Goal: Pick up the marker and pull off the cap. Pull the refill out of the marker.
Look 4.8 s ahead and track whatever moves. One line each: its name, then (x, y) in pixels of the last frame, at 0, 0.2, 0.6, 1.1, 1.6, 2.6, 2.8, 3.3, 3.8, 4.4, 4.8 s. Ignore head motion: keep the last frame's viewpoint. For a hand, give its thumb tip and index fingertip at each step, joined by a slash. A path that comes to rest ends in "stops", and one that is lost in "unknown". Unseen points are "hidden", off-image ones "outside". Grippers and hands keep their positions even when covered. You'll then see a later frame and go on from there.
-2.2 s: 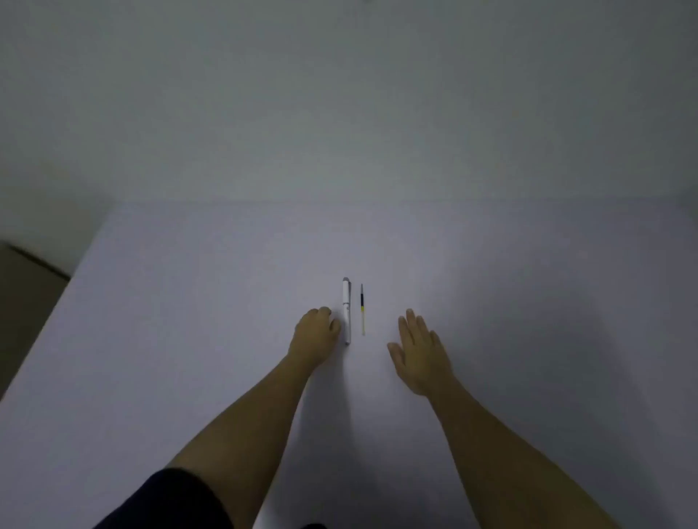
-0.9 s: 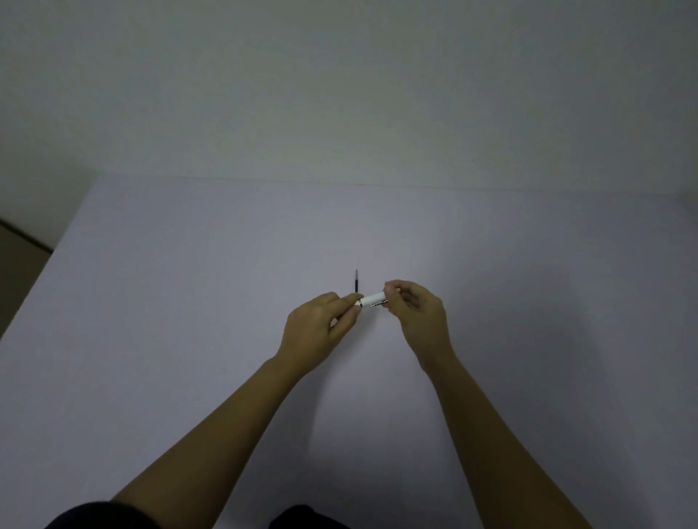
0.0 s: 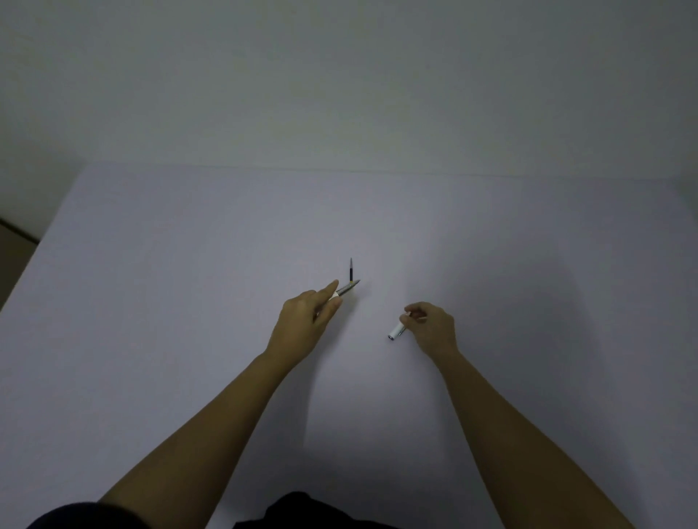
white pen barrel: (326, 303) (329, 299) (335, 297) (346, 301) (344, 304) (345, 309) (343, 307) (345, 309) (345, 307) (346, 305) (347, 297)
silver pen grip section: (348, 287) (346, 283) (361, 280) (376, 300) (374, 307) (378, 313) (387, 307) (383, 311) (382, 308) (391, 304) (394, 290)
left hand: (336, 297)/(335, 277) (335, 297)/(332, 279) (337, 297)/(336, 309) (352, 304)/(342, 308) (347, 305)/(337, 311) (348, 313)/(340, 317) (348, 310)/(338, 315) (349, 313)/(342, 317) (350, 310)/(338, 319) (351, 307)/(347, 320) (353, 298)/(354, 308)
right hand: (404, 318)/(407, 313) (405, 318)/(409, 310) (413, 263)/(404, 262) (373, 293)/(378, 305) (374, 290)/(369, 304) (377, 305)/(380, 309) (375, 312)/(374, 297) (381, 298)/(380, 300) (380, 292)/(381, 304) (384, 301)/(391, 300) (386, 285)/(388, 282)

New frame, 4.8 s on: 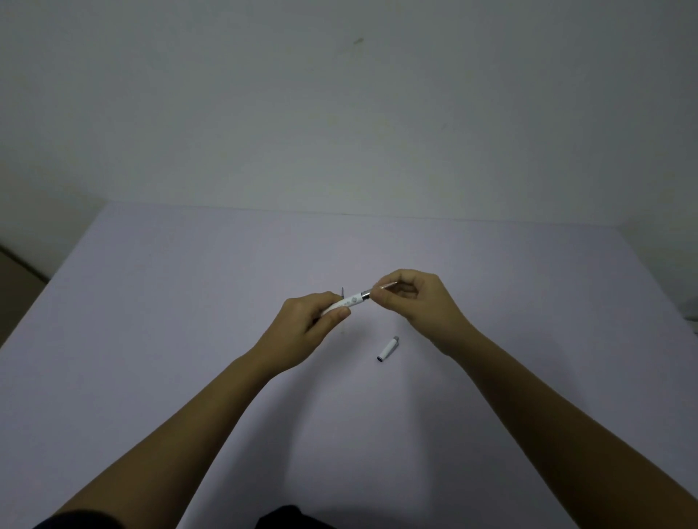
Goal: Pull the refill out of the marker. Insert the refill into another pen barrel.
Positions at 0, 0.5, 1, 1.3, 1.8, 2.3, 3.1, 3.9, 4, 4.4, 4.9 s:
white pen barrel: (339, 305) (353, 306) (353, 309) (352, 320) (345, 314) (346, 309) (326, 309) (315, 290) (314, 290) (305, 290) (318, 298)
silver pen grip section: (376, 290) (381, 275) (378, 253) (403, 244) (401, 354) (394, 353) stops
white refill with black tip: hidden hidden (365, 283) (363, 295) (356, 289) (356, 283) (367, 261) (359, 310) stops
clear refill with dark ink and yellow band: (342, 293) (342, 293) (342, 293) (342, 293) (342, 293) (342, 293) (342, 293) (342, 293) (342, 293) (333, 297) (343, 240)
left hand: (344, 306)/(345, 315) (359, 307)/(362, 320) (366, 313)/(354, 308) (361, 323)/(350, 322) (354, 319)/(346, 316) (354, 313)/(346, 311) (334, 312)/(323, 318) (324, 291)/(315, 301) (324, 291)/(314, 302) (314, 292)/(304, 302) (328, 301)/(316, 309)
right hand: (371, 293)/(372, 290) (374, 274)/(372, 266) (377, 253)/(379, 247) (403, 245)/(402, 242) (400, 349)/(405, 355) (403, 345)/(409, 353) (379, 252)/(376, 251) (358, 291)/(363, 295) (354, 287)/(358, 290) (341, 297)/(344, 294) (350, 237)/(353, 232)

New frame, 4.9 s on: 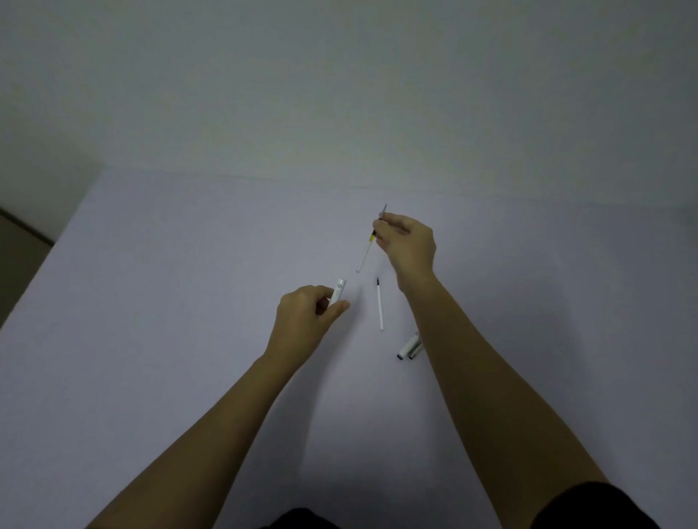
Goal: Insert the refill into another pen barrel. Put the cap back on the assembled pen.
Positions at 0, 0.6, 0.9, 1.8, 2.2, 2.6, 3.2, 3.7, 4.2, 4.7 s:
white pen barrel: (336, 294) (354, 283) (353, 281) (360, 290) (363, 295) (362, 317) (360, 308) (355, 311) (358, 321) (352, 312)
silver pen grip section: (416, 351) (416, 351) (416, 351) (419, 348) (436, 341) (427, 290) (409, 297) (396, 308) (391, 313) (389, 305)
clear refill with dark ink and yellow band: (372, 239) (377, 272) (382, 287) (391, 281) (394, 287) (398, 320) (396, 321) hidden hidden hidden
left hand: (347, 300)/(333, 307) (361, 285)/(353, 288) (363, 281)/(358, 280) (366, 292)/(363, 292) (369, 298)/(366, 300) (366, 320)/(367, 311) (365, 310)/(366, 300) (362, 312)/(364, 313) (356, 318)/(360, 337) (357, 318)/(362, 303)
right hand: (375, 224)/(378, 217) (374, 238)/(376, 232) (377, 236)/(375, 247) (415, 350)/(428, 340) (429, 339)/(439, 334) (437, 286)/(443, 284) (415, 290)/(420, 280) (403, 307)/(399, 301) (400, 311)/(398, 300) (400, 295)/(396, 298)

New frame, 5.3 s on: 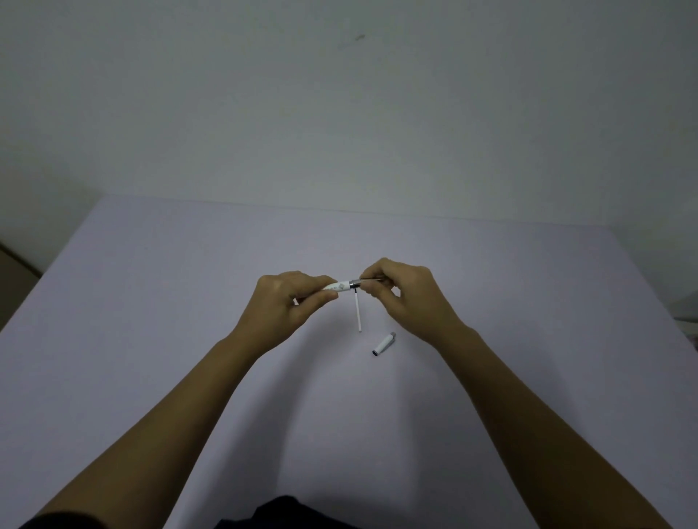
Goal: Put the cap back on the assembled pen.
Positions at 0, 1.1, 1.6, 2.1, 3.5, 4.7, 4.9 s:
white pen barrel: (329, 288) (326, 285) (329, 287) (333, 286) (314, 299) (321, 289) (319, 291)
white pen cap: (384, 345) (384, 345) (384, 345) (384, 345) (376, 294) (355, 273) (351, 275)
silver pen grip section: (363, 282) (359, 280) (358, 282) (360, 281) (346, 289) hidden hidden
left hand: (334, 290)/(340, 283) (330, 288)/(335, 280) (333, 288)/(338, 280) (336, 287)/(342, 278) (319, 300)/(321, 294) (323, 290)/(327, 285) (324, 292)/(324, 292)
right hand: (365, 279)/(364, 281) (356, 283)/(361, 281) (357, 280)/(364, 282) (360, 276)/(364, 281) (381, 287)/(383, 283) (358, 269)/(358, 260) (354, 270)/(354, 262)

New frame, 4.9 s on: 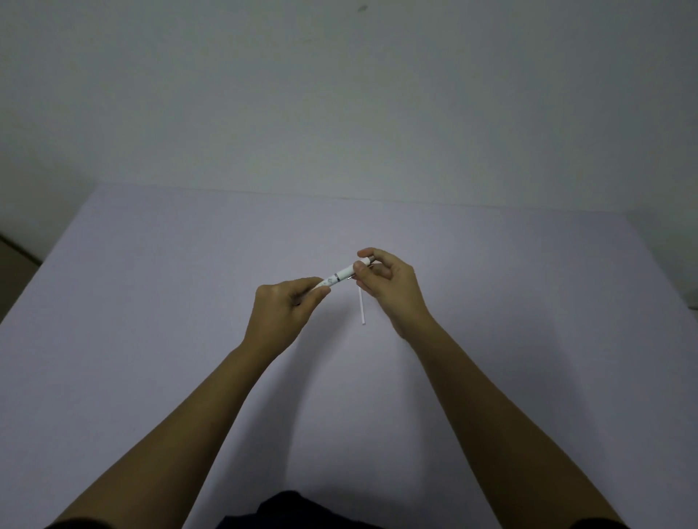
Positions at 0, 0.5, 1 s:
white pen barrel: (321, 286) (330, 304) (331, 301)
white pen cap: (353, 269) (336, 285) (334, 281)
left hand: (325, 287)/(326, 287) (335, 305)/(324, 321) (333, 300)/(326, 311)
right hand: (358, 264)/(357, 256) (375, 296)/(387, 282) (372, 314)/(387, 291)

